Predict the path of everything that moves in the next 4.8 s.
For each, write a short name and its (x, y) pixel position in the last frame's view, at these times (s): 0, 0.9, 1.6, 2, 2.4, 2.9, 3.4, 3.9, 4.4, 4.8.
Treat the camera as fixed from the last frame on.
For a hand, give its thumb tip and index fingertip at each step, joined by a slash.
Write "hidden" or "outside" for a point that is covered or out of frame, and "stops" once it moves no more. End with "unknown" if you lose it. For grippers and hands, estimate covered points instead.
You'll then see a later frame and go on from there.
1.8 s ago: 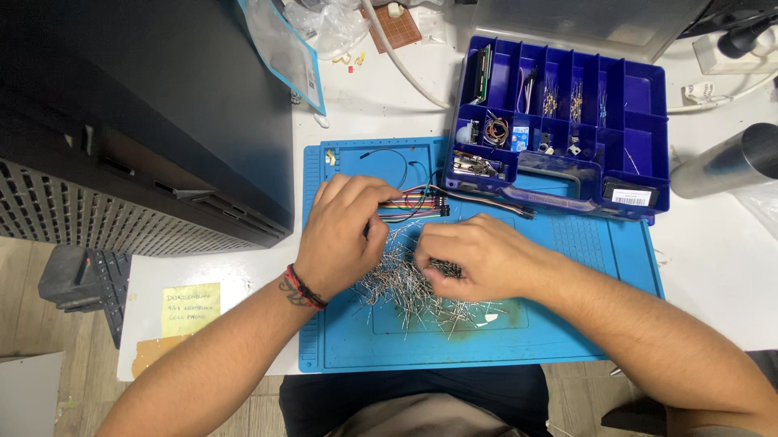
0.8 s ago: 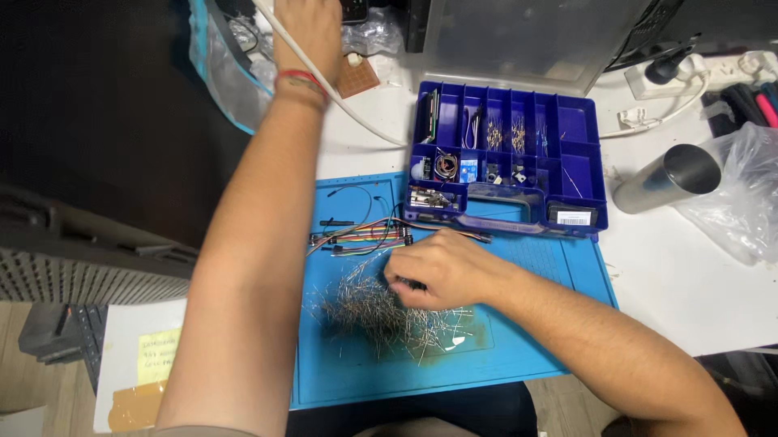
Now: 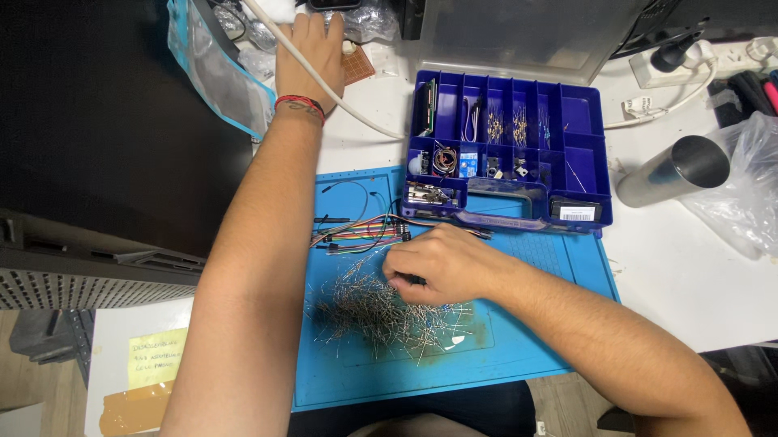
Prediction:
left hand: (326, 52)/(335, 22) (315, 47)/outside (322, 43)/(331, 3) (330, 41)/outside (325, 18)/outside outside (305, 82)/(279, 57) (399, 262)/(393, 224) (389, 255)/(391, 242) (384, 252)/(388, 242)
right hand: (397, 278)/(397, 279) (397, 277)/(397, 279) (397, 279)/(397, 279) (397, 277)/(397, 278) (393, 281)/(404, 279) (392, 278)/(401, 278) (394, 249)/(396, 247) (396, 236)/(394, 232) (396, 240)/(396, 243) (395, 242)/(395, 246)

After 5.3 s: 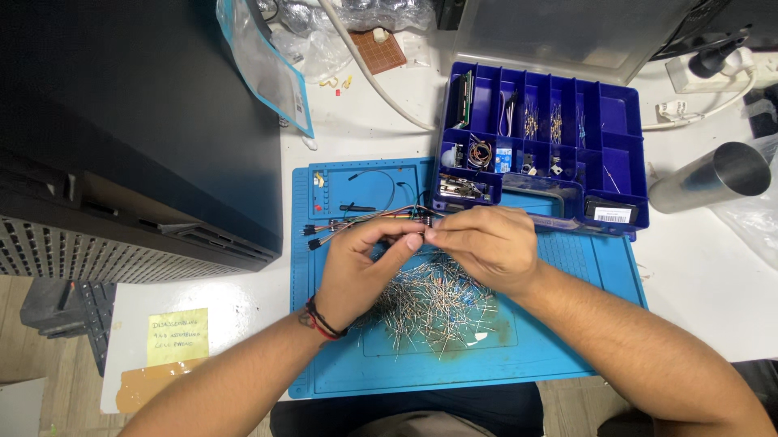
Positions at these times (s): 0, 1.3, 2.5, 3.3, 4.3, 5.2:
left hand: (421, 237)/(424, 223) (422, 243)/(427, 237) (317, 103)/(332, 56) (348, 21)/(359, 13) (342, 144)/(350, 133) (408, 245)/(419, 240)
right hand: (429, 229)/(425, 238) (425, 233)/(429, 239) (422, 244)/(421, 238) (424, 231)/(423, 233) stops

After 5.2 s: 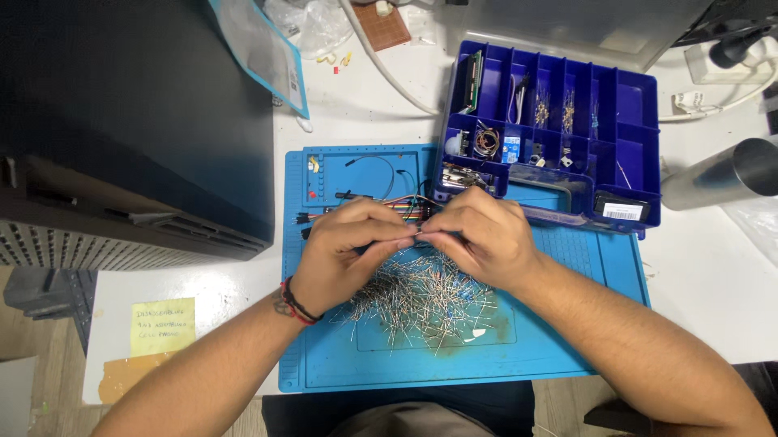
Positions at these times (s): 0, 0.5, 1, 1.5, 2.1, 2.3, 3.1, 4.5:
small resistor with wire leads: (416, 237) (415, 241) (412, 233) (415, 244) (554, 110) (586, 102) hidden hidden
left hand: (405, 237)/(417, 232) (404, 241)/(411, 238) (403, 238)/(409, 226) (405, 245)/(411, 241) (388, 223)/(392, 211) (392, 227)/(397, 213) (358, 200)/(373, 172) (392, 17)/outside
right hand: (421, 227)/(423, 228) (422, 232)/(424, 235) (422, 227)/(425, 231) (421, 239)/(422, 240) (554, 104)/(565, 115) (583, 99)/(598, 104) (400, 319)/(397, 277) (404, 285)/(416, 277)

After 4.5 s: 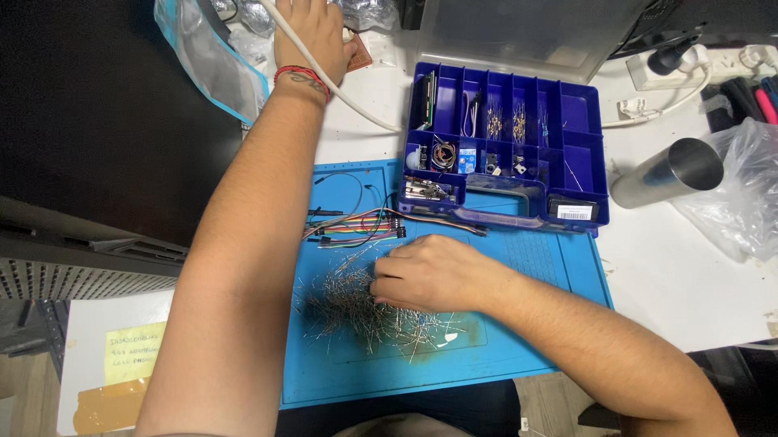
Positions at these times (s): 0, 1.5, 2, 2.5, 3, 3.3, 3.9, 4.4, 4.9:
left hand: (358, 43)/(328, 24) (375, 264)/(383, 252) (374, 261)/(385, 253) (373, 259)/(380, 250) (376, 260)/(378, 254) (373, 255)/(380, 248) (374, 259)/(378, 248) (376, 260)/(381, 249) (366, 250)/(372, 240)
right hand: (375, 296)/(386, 288) (390, 249)/(393, 251) (385, 258)/(389, 256) (386, 258)/(390, 257) (383, 255)/(396, 260) (387, 251)/(400, 257) (382, 260)/(384, 253) (386, 259)/(393, 257) (397, 257)/(406, 238)

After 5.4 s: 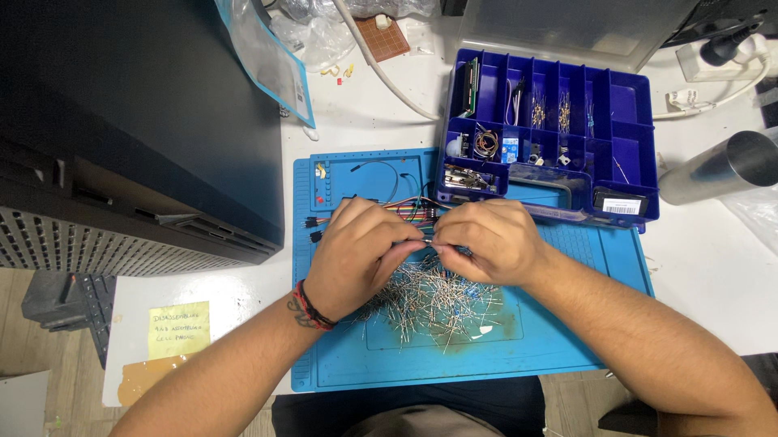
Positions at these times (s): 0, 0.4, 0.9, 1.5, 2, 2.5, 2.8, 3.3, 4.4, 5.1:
left hand: (419, 246)/(420, 234) (417, 246)/(418, 240) (415, 243)/(416, 240) (413, 244)/(410, 243) (423, 254)/(426, 253) (421, 253)/(423, 257) (418, 249)/(422, 253) (417, 246)/(425, 244) (422, 248)/(427, 238) (412, 239)/(421, 239)

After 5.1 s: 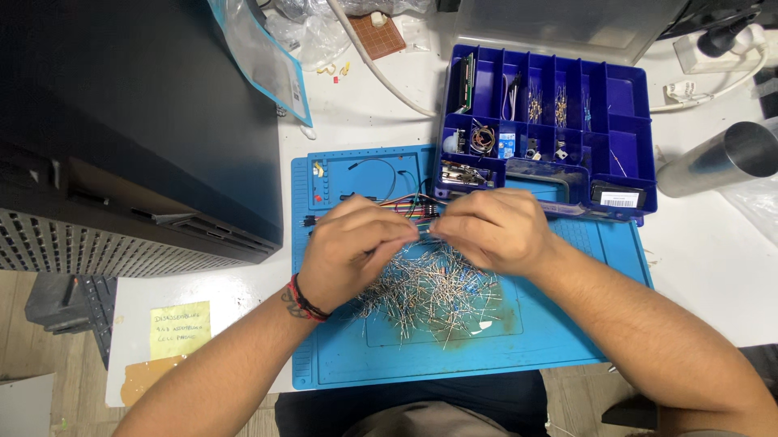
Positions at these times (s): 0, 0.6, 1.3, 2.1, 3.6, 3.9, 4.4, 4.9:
small resistor with wire leads: (424, 234) (564, 98) hidden hidden hidden hidden hidden hidden
small resistor with wire leads: hidden hidden hidden (416, 259) (428, 244) stops
left hand: (410, 235)/(419, 236) (410, 230)/(406, 226) (418, 276)/(424, 254) (416, 267)/(407, 265) (415, 247)/(417, 240) stops
right hand: (434, 226)/(437, 228) (564, 98)/(577, 103) (534, 116)/(546, 122) (451, 227)/(464, 224) (429, 236)/(438, 239) (430, 242)/(433, 243) (431, 239)/(429, 240) (428, 246)/(431, 242)

